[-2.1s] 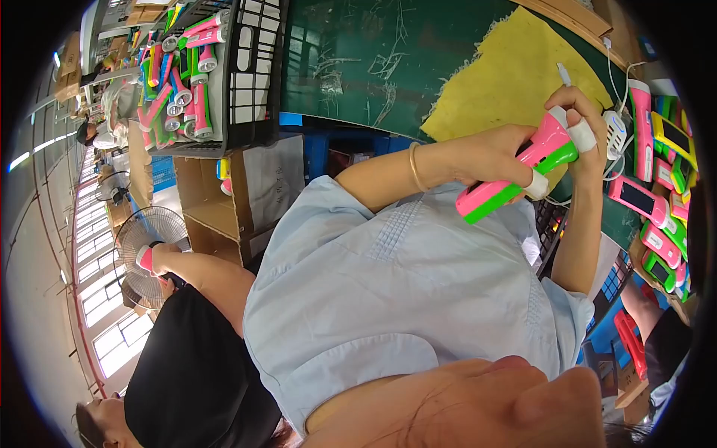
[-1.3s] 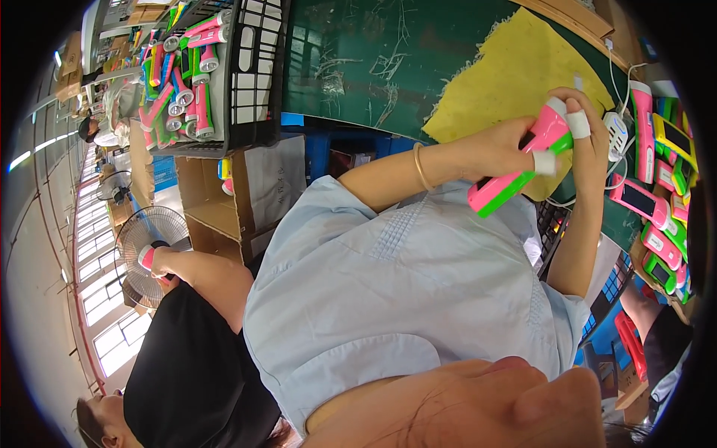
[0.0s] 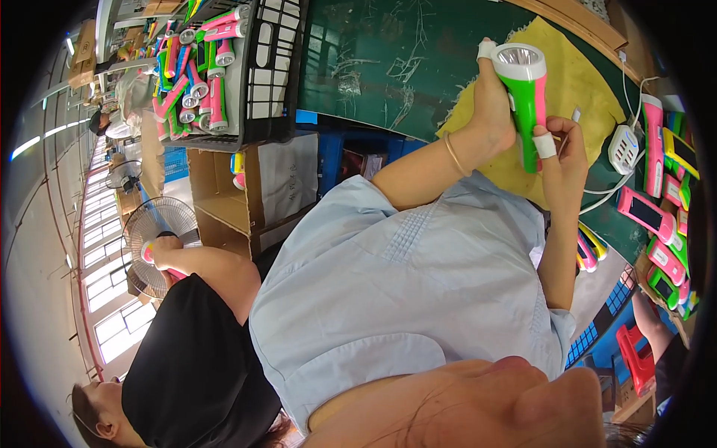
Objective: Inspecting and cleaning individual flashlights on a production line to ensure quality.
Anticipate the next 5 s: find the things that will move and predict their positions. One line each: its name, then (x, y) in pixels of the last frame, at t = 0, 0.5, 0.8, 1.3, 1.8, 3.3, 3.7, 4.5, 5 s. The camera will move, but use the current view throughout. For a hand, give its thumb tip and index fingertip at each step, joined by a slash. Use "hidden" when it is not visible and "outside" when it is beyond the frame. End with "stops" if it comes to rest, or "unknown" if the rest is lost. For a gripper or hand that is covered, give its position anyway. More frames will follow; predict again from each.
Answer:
blue and pink flashlight: hidden hidden outside outside (544, 127) (527, 51) (527, 62) (538, 84) (514, 71)
white charging cable: (576, 116) (597, 178) (594, 206) (594, 206) (593, 189) (614, 127) (588, 129) (557, 117) (581, 175)
left hand: (476, 43)/(535, 70) (496, 43)/(552, 86) outside outside (550, 132)/(559, 117) (546, 45)/(513, 12) (549, 55)/(516, 27) (549, 46)/(548, 44) (465, 11)/(525, 33)
right hand: (534, 128)/(549, 117) (537, 125)/(526, 127) unknown

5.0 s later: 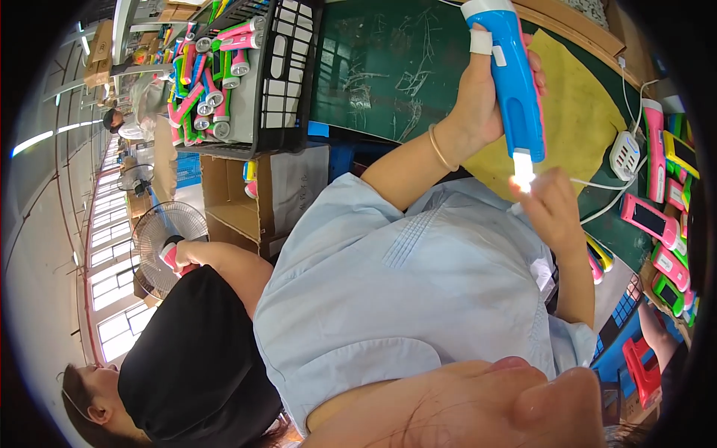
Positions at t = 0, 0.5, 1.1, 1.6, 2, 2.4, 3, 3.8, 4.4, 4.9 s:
blue and pink flashlight: (513, 81) (539, 205) (528, 112) (521, 112) (528, 119) (536, 114) (528, 107) (526, 88) (522, 103) hidden
white charging cable: (583, 183) (595, 184) (553, 148) (575, 148) (552, 123) (551, 134) (556, 122) (597, 186) (599, 180) (596, 212)
left hand: (465, 24)/(523, 43) (535, 219)/(559, 184) (542, 145)/(525, 93) (538, 140)/(531, 83) (546, 151)/(533, 99) (550, 142)/(531, 90) (538, 84)/(537, 67) (467, 20)/(532, 44) (470, 38)/(532, 77) outside
right hand: (524, 199)/(515, 185) (519, 164)/(523, 140) (553, 155)/(546, 161) (571, 155)/(561, 158) (554, 136)/(555, 137) (555, 125)/(557, 126) (546, 137)/(535, 120) (526, 116)/(537, 107) (526, 116)/(522, 104) unknown

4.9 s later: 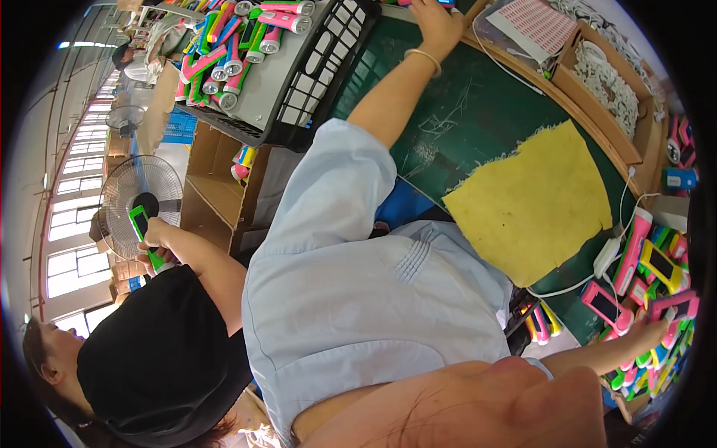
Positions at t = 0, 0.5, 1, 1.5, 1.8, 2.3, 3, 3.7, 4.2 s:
pink and green flashlight: hidden outside (590, 342) (541, 188) (561, 192) (552, 142) (548, 176) (529, 182) (538, 205)
white charging cable: (557, 292) (557, 292) (561, 261) (563, 229) (559, 227) (581, 233) (550, 198) (539, 223) (541, 228)
left hand: (462, 14)/outside outside (524, 238)/(524, 268) (566, 179)/(564, 176) (587, 174)/(584, 180) (573, 165)/(547, 97) (573, 157)/(570, 165) (516, 189)/(559, 184) (530, 243)/(539, 188)
right hand: (669, 312)/(668, 308) (685, 277)/(685, 281) (568, 258)/(582, 252) (539, 230)/(543, 219) (535, 232)/(539, 223) (578, 238)/(574, 221) (555, 214)/(555, 206) (506, 222)/(539, 206) (549, 235)/(540, 235)

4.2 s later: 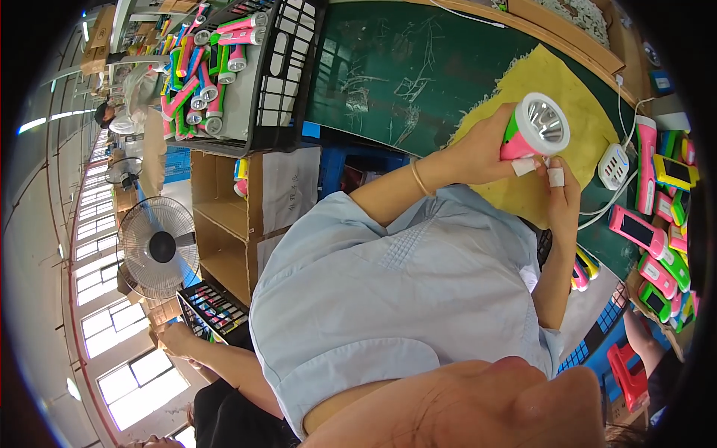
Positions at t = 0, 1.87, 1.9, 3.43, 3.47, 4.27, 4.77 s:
pink and green flashlight: (529, 132) (534, 117) (535, 117) hidden hidden hidden hidden
blue and pink flashlight: hidden hidden hidden outside (481, 3) (530, 133) (531, 91)
white charging cable: (547, 162) (563, 120) (561, 117) (589, 225) (589, 225) (561, 155) (582, 163)
left hand: (534, 175)/(525, 114) (526, 82)/(541, 66) (527, 82)/(542, 69) (434, 14)/(448, 6) (462, 39)/(474, 30) (560, 109)/(557, 105) (552, 81)/(531, 51)
right hand: (554, 164)/(546, 167) (539, 153)/(560, 135) (538, 153)/(556, 134) (680, 181)/(677, 150) (656, 162)/(648, 133) (551, 164)/(549, 150) (581, 167)/(577, 146)

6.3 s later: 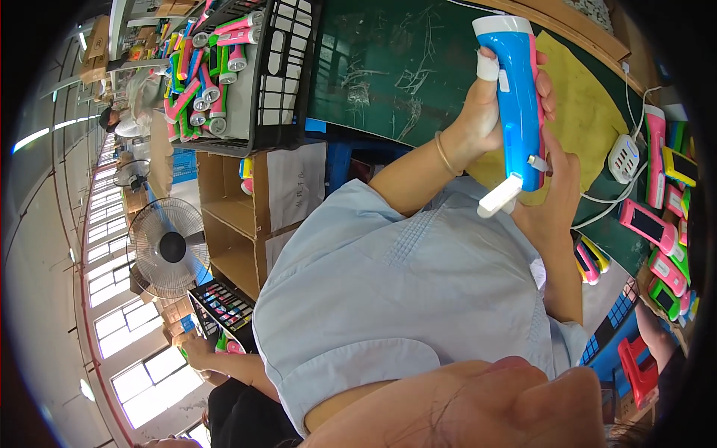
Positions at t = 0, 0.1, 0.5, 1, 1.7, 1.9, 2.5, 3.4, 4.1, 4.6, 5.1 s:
blue and pink flashlight: (516, 103) (527, 109) (497, 113) (515, 124) (520, 117) (517, 113) (241, 74) stops
yellow and green flashlight: hidden hidden hidden hidden hidden hidden hidden outside (526, 131) (554, 108) (539, 54)
white charging cable: (539, 164) (557, 146) (565, 153) (563, 148) (542, 125) (539, 121) (579, 132) (561, 137) (581, 186) (589, 202) (594, 149)
left hand: (473, 48)/(544, 65) (499, 83)/(553, 79) (491, 70)/(533, 78) (526, 109)/(534, 93) (534, 139)/(516, 81) (532, 138)/(512, 80) (282, 9)/outside outside (539, 122)/(546, 106) (573, 74)/(582, 90) (566, 80)/(509, 7)
right hand: (508, 175)/(537, 139) (511, 160)/(546, 131) (563, 158)/(555, 154) (566, 159)/(556, 161) (546, 135)/(553, 141) (546, 129)/(551, 136) (579, 154)/(585, 121) (559, 163)/(546, 142) (522, 157)/(528, 139) (549, 164)/(548, 149) (595, 152)/(586, 132)

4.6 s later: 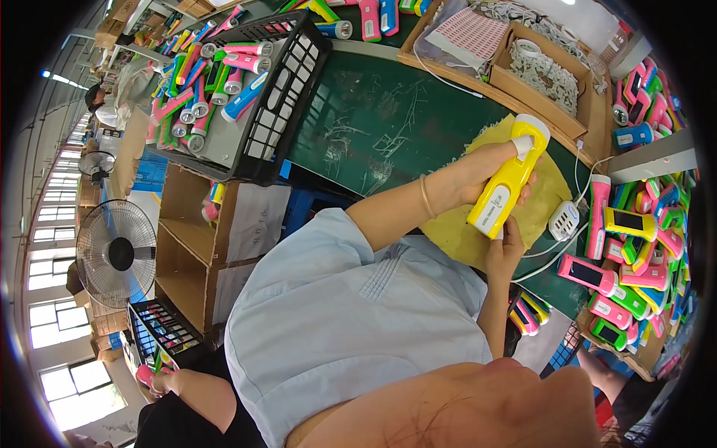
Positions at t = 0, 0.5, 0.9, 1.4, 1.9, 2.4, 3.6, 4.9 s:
yellow and green flashlight: (507, 178) (502, 133) (502, 169) (487, 168) (487, 257) (485, 226) (481, 223) (489, 241)
white charging cable: (531, 256) (538, 212) (516, 195) (525, 241) (539, 248) (545, 265) (507, 247) (497, 257)
left hand: (529, 151)/(535, 163) (522, 155)/(488, 91) (511, 145)/(522, 149) (483, 115)/(512, 133) (487, 264)/(509, 238) (480, 245)/(495, 200) (482, 260)/(491, 212) (481, 274)/(502, 222)
right hand: (496, 226)/(497, 213) (539, 214)/(533, 198) (520, 202)/(522, 196) (474, 248)/(472, 226) (483, 229)/(486, 207) (510, 235)/(505, 235) (497, 244)/(506, 238) (484, 286)/(499, 260)

